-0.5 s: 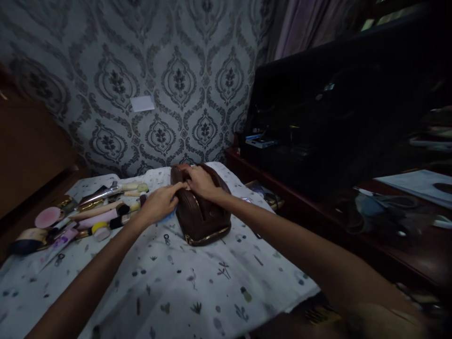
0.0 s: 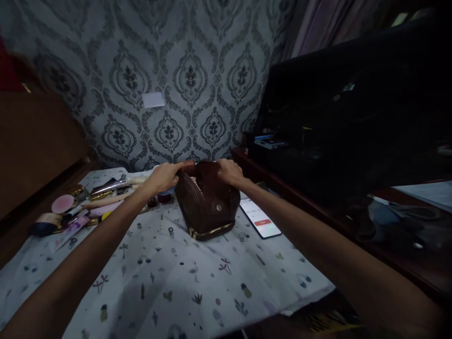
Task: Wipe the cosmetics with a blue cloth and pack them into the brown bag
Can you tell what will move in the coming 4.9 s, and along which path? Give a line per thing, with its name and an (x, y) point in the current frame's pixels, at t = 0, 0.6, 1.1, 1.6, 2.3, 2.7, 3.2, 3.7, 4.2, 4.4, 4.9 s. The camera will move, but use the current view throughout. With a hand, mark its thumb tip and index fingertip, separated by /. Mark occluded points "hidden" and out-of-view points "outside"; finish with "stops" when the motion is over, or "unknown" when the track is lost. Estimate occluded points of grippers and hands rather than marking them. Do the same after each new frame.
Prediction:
blue cloth: (169, 202) (163, 195) (148, 203) (153, 203) (161, 204) (151, 235) (143, 242) (160, 231) (148, 233) (148, 233) (150, 228)
red jar with gold lid: (165, 198) (165, 198) (165, 198) (166, 198) (168, 200) (164, 218) (163, 229) (168, 233) (161, 229) (160, 229) (159, 233)
left hand: (174, 177)/(185, 168) (170, 179)/(179, 171) (153, 189)/(153, 188) (166, 202)/(165, 196) (168, 204)/(164, 202) (164, 223)/(158, 220) (148, 237)/(147, 226) (164, 233)/(169, 221) (154, 225)/(151, 231) (151, 223)/(150, 232) (151, 228)/(159, 222)
right hand: (219, 172)/(216, 167) (216, 174)/(213, 171) (178, 214)/(163, 215) (160, 237)/(150, 237) (166, 234)/(158, 223) (161, 238)/(165, 210) (158, 242)/(161, 216) (162, 239)/(160, 227) (160, 240)/(158, 219) (158, 241)/(157, 218) (155, 243)/(153, 218)

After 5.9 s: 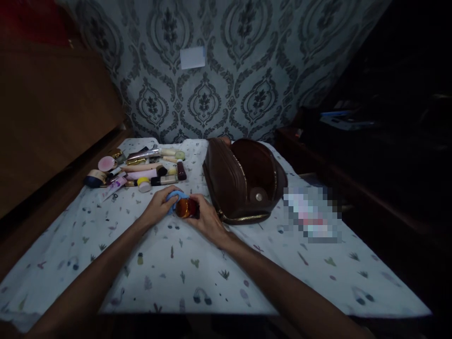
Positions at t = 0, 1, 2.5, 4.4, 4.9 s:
blue cloth: (175, 199) (173, 203) (169, 201) (182, 181) (224, 188)
red jar with gold lid: (187, 208) (191, 200) (182, 204) (196, 200) (250, 153)
left hand: (179, 195)/(182, 196) (176, 195)/(180, 195) (178, 192)/(181, 192) (191, 186)/(189, 175) (224, 182)/(240, 171)
right hand: (183, 218)/(186, 197) (184, 212)/(190, 197) (182, 214)/(184, 194) (187, 220)/(190, 186) (240, 160)/(243, 150)

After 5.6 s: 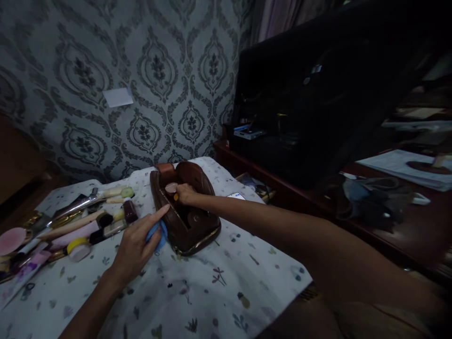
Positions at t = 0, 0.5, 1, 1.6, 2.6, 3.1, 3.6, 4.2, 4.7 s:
blue cloth: (158, 234) (158, 235) (159, 234) (158, 234) (84, 248) (78, 252) (89, 251) (106, 257) (110, 265)
small jar with yellow lid: (78, 249) (78, 249) (78, 249) (78, 249) hidden hidden hidden (129, 261) (132, 265)
left hand: (158, 226)/(168, 206) (159, 227)/(167, 206) (160, 227)/(167, 205) (160, 227)/(168, 205) (82, 239)/(85, 240) (77, 244)/(76, 246) (90, 244)/(89, 246) (103, 245)/(100, 241) (112, 251)/(112, 244)
right hand: (171, 199)/(174, 195) (171, 200)/(175, 194) (172, 203)/(177, 192) (173, 182)/(176, 180) (176, 255)/(158, 253) (123, 276)/(115, 280) (129, 275)/(120, 272) (127, 281)/(122, 254) (113, 292)/(125, 254)

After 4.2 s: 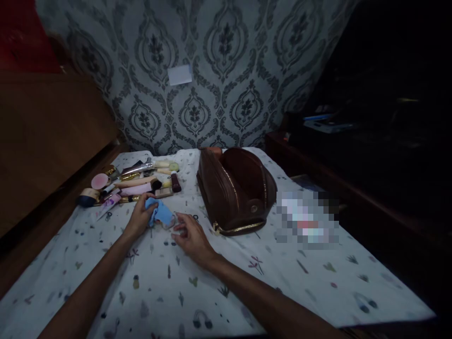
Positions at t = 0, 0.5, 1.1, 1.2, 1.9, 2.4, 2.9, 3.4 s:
blue cloth: (160, 213) (164, 220) (168, 226) (168, 222) (179, 215) (151, 199) hidden hidden
small jar with yellow lid: (174, 222) (178, 226) (177, 234) (177, 230) (188, 225) (168, 212) (152, 201) (152, 201)
left hand: (160, 203)/(156, 200) (167, 209)/(166, 205) (176, 214)/(172, 213) (176, 210)/(172, 209) (185, 220)/(184, 209) (154, 199)/(155, 196) (110, 190)/(116, 184) (96, 192)/(83, 195)
right hand: (175, 237)/(172, 215) (165, 240)/(174, 216) (169, 243)/(171, 227) (169, 241)/(174, 223) (181, 226)/(181, 220) (180, 230)/(176, 221) (180, 230)/(174, 226) (180, 229)/(174, 228)

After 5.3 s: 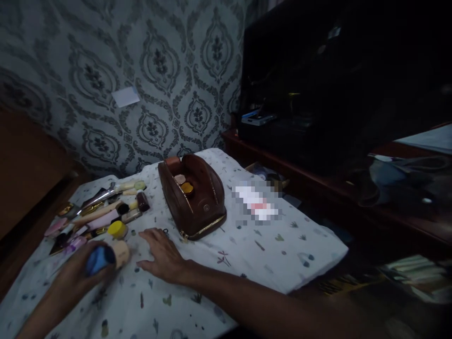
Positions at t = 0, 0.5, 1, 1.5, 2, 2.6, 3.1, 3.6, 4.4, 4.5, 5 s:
blue cloth: hidden (139, 246) (105, 227) (113, 233) (124, 243) (126, 251) (132, 252) (128, 252) (130, 253) (127, 252) (124, 252)
small jar with yellow lid: (117, 230) (117, 230) (119, 229) (121, 228) (133, 236) (138, 243) (146, 246) (143, 257) (149, 249) (147, 246) (148, 244)
beige jar with navy lid: hidden (146, 246) (143, 241) (146, 235) (142, 231) (140, 226) stops
right hand: (136, 268)/(135, 237) (138, 264)/(137, 240) (141, 253)/(144, 231) (147, 244)/(150, 221) (150, 237)/(152, 215) (143, 260)/(132, 239) (142, 259)/(134, 248) (143, 265)/(133, 252) (137, 259)/(139, 249) (135, 259)/(138, 248) (137, 257)/(140, 243)

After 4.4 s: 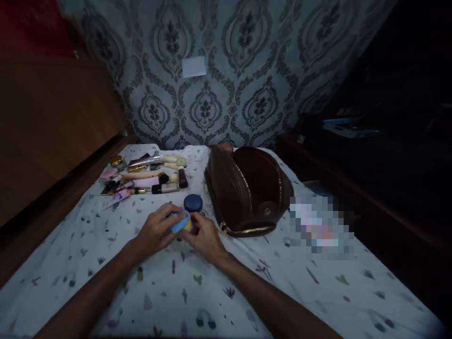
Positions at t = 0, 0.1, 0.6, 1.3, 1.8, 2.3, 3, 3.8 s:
blue cloth: (179, 224) (176, 221) (175, 221) (172, 218) (182, 231) (166, 220) (170, 234) (167, 234)
small jar with yellow lid: (188, 225) (187, 222) (188, 220) (191, 212) (187, 217) (182, 225) (187, 219) (185, 220)
left hand: (181, 226)/(188, 216) (180, 223)/(185, 216) (179, 223)/(186, 215) (178, 217)/(181, 213) (183, 231)/(188, 226) (175, 208)/(175, 212) (186, 226)/(189, 210) (182, 224)/(185, 209)
right hand: (180, 231)/(183, 223) (179, 231)/(182, 221) (180, 229)/(183, 217) (188, 216)/(191, 209) (183, 229)/(183, 210) (175, 237)/(181, 216) (181, 229)/(183, 211) (177, 231)/(182, 212)

